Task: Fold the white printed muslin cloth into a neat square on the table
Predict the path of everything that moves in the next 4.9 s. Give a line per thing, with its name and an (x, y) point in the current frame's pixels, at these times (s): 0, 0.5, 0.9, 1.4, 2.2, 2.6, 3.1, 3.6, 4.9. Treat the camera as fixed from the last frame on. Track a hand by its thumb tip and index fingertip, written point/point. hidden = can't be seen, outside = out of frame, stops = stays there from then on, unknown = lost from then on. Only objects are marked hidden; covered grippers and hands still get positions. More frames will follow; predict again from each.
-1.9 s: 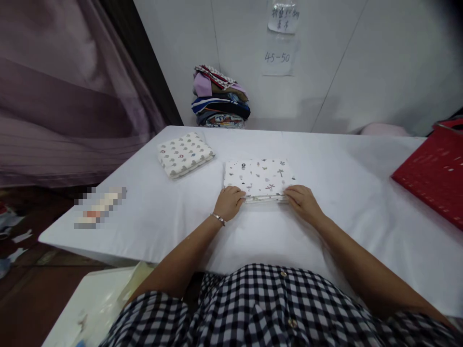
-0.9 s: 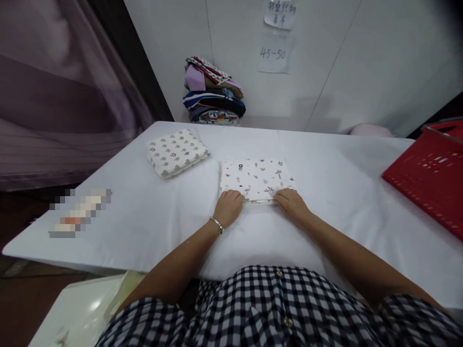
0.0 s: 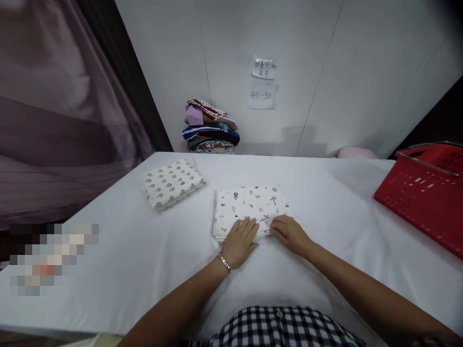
white printed muslin cloth: (250, 210) (250, 211) (251, 210) (254, 210) (255, 212) (258, 213) (265, 214) stops
left hand: (257, 244)/(260, 226) (257, 241)/(255, 230) (238, 226)/(231, 214) (237, 226)/(231, 214) (223, 220)/(217, 211) (225, 215)/(220, 206) (228, 208)/(227, 202) (240, 222)/(244, 220) (240, 227)/(245, 223)
right hand: (273, 228)/(267, 228) (262, 213)/(262, 202) (262, 212)/(262, 202) (272, 206)/(270, 197) (278, 202)/(279, 191) (278, 198)/(280, 191) (293, 209)/(293, 201) (279, 237)/(276, 234) (276, 244)/(272, 237)

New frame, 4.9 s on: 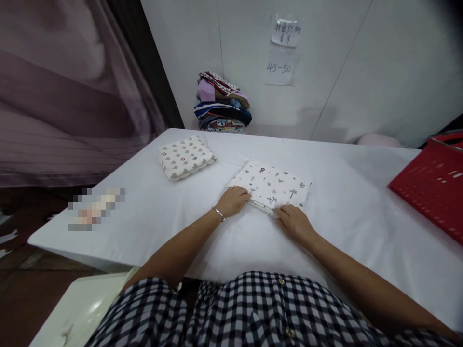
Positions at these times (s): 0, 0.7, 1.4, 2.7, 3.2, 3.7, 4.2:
white printed muslin cloth: (271, 188) (270, 188) (270, 188) (264, 191) (270, 199) (266, 199) (273, 197)
left hand: (246, 201)/(251, 198) (261, 203)/(264, 194) (234, 181)/(234, 177) (264, 202)/(266, 192) (254, 200)/(259, 192) (250, 198)/(254, 193) (240, 175)/(232, 176)
right hand: (278, 218)/(275, 212) (280, 219)/(272, 212) (278, 221)/(269, 213) (295, 185)/(295, 180) (302, 206)/(302, 204) (274, 207)/(273, 194) (253, 228)/(247, 208)

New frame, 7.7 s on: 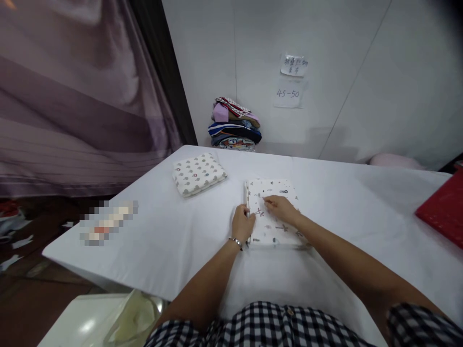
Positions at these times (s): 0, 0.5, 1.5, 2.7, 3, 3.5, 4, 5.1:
right hand: (266, 203)/(262, 201) (250, 193)/(252, 196) (251, 194)/(249, 192) (253, 204)/(251, 202) (253, 206)/(249, 200) (257, 206)/(250, 198) (253, 187)/(249, 184) (251, 184)/(248, 181)

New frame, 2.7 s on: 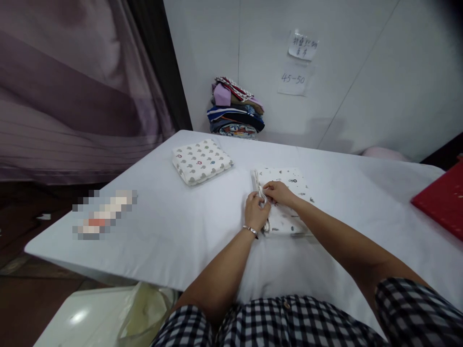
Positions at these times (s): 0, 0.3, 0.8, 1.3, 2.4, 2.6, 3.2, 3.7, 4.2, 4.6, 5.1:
left hand: (267, 204)/(265, 203) (262, 203)/(263, 206) (260, 205)/(261, 207) (260, 206)/(260, 204) (261, 207)/(261, 205) (261, 207)/(261, 205) (260, 207)/(261, 205) (261, 208)/(261, 204) (260, 207)/(261, 204) (260, 206)/(263, 193) (260, 204)/(263, 195)
right hand: (264, 193)/(262, 191) (264, 195)/(259, 189) (268, 195)/(260, 186) (261, 175)/(257, 172) (258, 172)/(254, 170) (259, 172)/(255, 171) (259, 171)/(255, 167) (258, 174)/(252, 172) (257, 174)/(252, 172) (258, 176)/(254, 168) (281, 227)/(271, 216)

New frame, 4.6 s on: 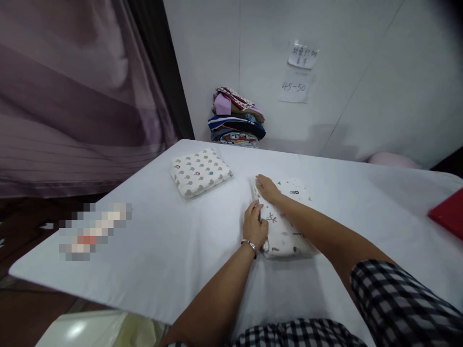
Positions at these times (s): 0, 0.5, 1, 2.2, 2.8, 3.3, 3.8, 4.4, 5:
white printed muslin cloth: (285, 217) (290, 216) (287, 214) (298, 207) (313, 214) (311, 232) (305, 233) stops
left hand: (261, 221)/(264, 207) (261, 219)/(264, 208) (260, 218)/(264, 208) (260, 206)/(270, 197) (263, 213)/(269, 201) (277, 195)/(274, 187) (276, 203)/(270, 193) (278, 205)/(276, 200) (275, 196)/(272, 197)
right hand: (259, 187)/(255, 178) (284, 247)/(273, 234) (325, 250)/(311, 238) (318, 239)/(303, 228) (369, 236)/(362, 214) (354, 212)/(349, 202) (334, 207)/(334, 210) (338, 206)/(338, 205) (333, 206)/(330, 200)

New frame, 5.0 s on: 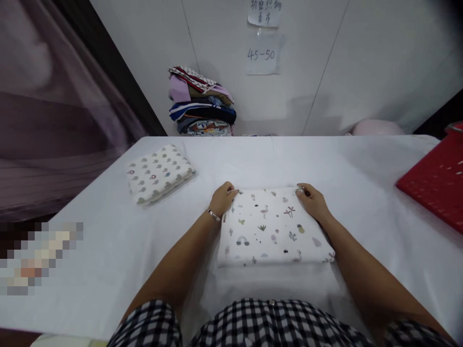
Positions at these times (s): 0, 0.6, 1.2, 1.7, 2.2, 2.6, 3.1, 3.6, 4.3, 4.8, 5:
white printed muslin cloth: (271, 225) (271, 225) (279, 209) (285, 198) (291, 197) stops
left hand: (236, 191)/(234, 193) (236, 199)/(227, 198) (243, 180)/(234, 180) (257, 214)/(248, 210) (257, 206)/(254, 206) (256, 206)/(256, 204) (262, 210)/(260, 212) (261, 208)/(260, 214) (262, 209)/(258, 209) stops
right hand: (297, 192)/(297, 186) (294, 195)/(295, 183) (308, 186)/(317, 174) (307, 179)/(316, 162) (265, 209)/(266, 209) (265, 212)/(265, 210) (268, 210)/(265, 206) (263, 217)/(261, 205) (269, 212)/(264, 201) (270, 211)/(266, 205) (270, 210)/(266, 205)

